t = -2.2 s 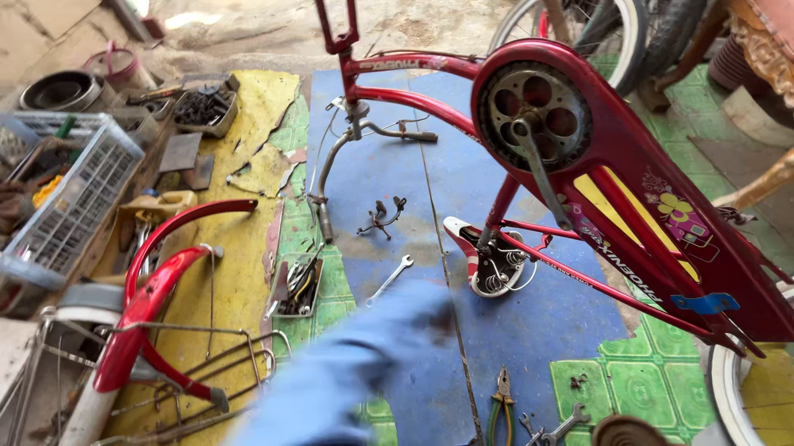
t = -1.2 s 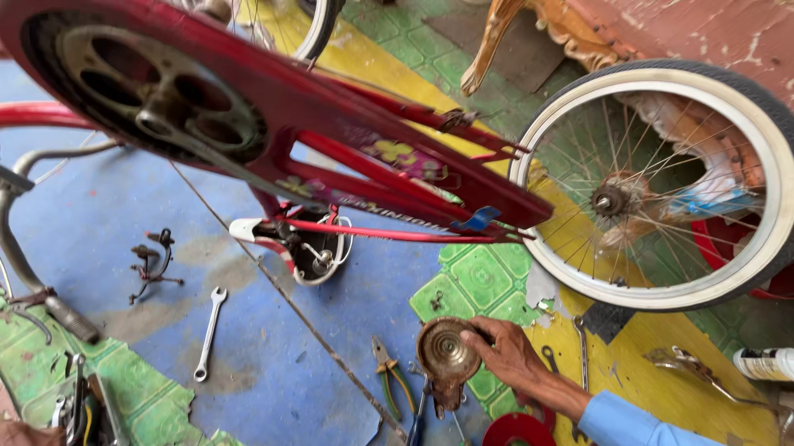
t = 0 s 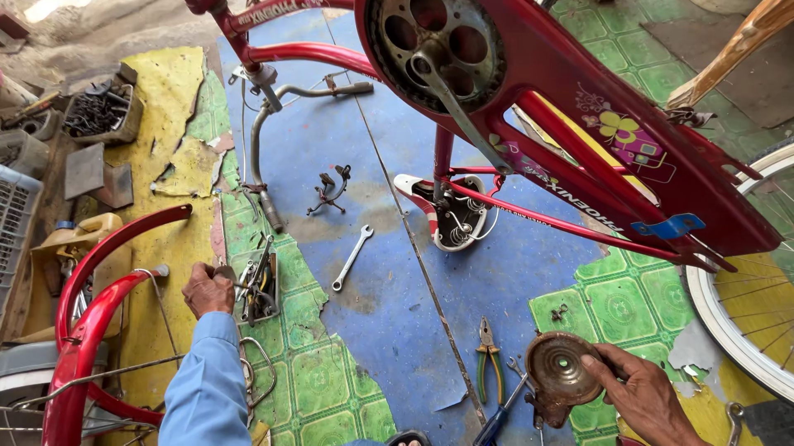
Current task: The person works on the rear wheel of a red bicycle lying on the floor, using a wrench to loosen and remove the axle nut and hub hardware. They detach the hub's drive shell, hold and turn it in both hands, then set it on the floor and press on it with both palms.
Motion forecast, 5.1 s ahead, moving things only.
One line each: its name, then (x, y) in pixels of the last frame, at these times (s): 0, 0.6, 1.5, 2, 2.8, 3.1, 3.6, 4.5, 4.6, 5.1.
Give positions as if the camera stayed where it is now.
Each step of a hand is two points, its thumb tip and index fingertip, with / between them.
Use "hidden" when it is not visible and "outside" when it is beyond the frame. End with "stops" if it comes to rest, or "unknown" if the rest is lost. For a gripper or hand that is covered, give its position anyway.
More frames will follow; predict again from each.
round rusty metal hub shell: (563, 368) (558, 341) (612, 379) (580, 391) (575, 402) stops
folded gray sandpaper piece: (225, 274) (523, 364) (688, 369) (625, 422) (607, 439) (609, 431) (606, 445) outside (613, 428) (617, 409)
left hand: (219, 261)/(215, 261) (503, 322)/(500, 321) (593, 373)/(576, 346) (566, 388)/(571, 386) (568, 411)/(568, 417) stops
right hand: (582, 359)/(591, 350) (583, 335)/(580, 335) (699, 378)/(690, 370) (641, 429)/(649, 427) outside/(602, 422) outside/(603, 411) outside/(601, 423) outside/(604, 425) (604, 444)/(606, 414) (610, 427)/(611, 405)

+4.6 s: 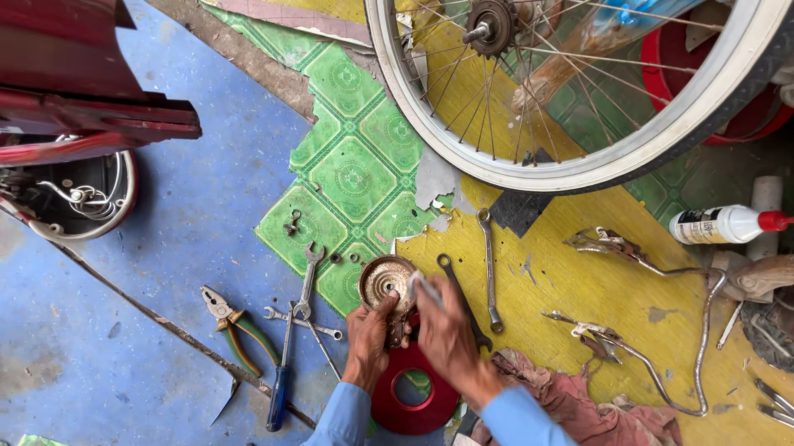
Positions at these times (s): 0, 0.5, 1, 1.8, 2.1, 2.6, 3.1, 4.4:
round rusty metal hub shell: (388, 285) (386, 284) (378, 272) (382, 278) (385, 278) (386, 280) (385, 280) (380, 277)
folded gray sandpaper piece: (426, 289) (421, 271) (428, 270) (408, 259) (415, 277) (421, 269) (407, 262) (395, 255)
left hand: (394, 292)/(399, 299) (392, 293)/(399, 299) (385, 296)/(348, 259) (403, 309)/(367, 245) (406, 311)/(369, 247) (407, 312)/(370, 249) (405, 310)/(369, 247) (400, 309)/(365, 245)
right hand: (425, 308)/(415, 281) (422, 291)/(415, 270) (431, 289)/(429, 270) (408, 276)/(401, 255) (415, 289)/(406, 269) (418, 284)/(413, 264) (415, 289)/(408, 261) (411, 284)/(398, 258)

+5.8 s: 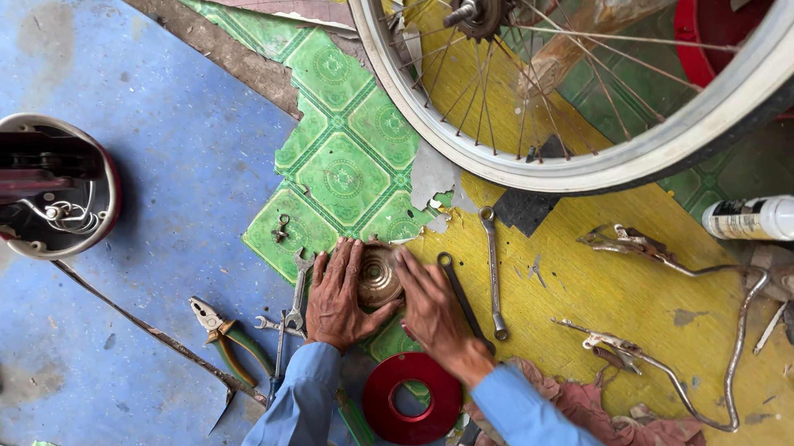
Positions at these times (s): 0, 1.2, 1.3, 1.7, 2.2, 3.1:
folded gray sandpaper piece: (398, 254) (396, 259) (382, 247) (396, 256) (391, 249) (413, 265)
right hand: (411, 287)/(400, 258) (418, 283)/(398, 255) (412, 274)/(391, 246) (419, 283)/(399, 255) (420, 273)/(394, 245) (423, 284)/(413, 255)

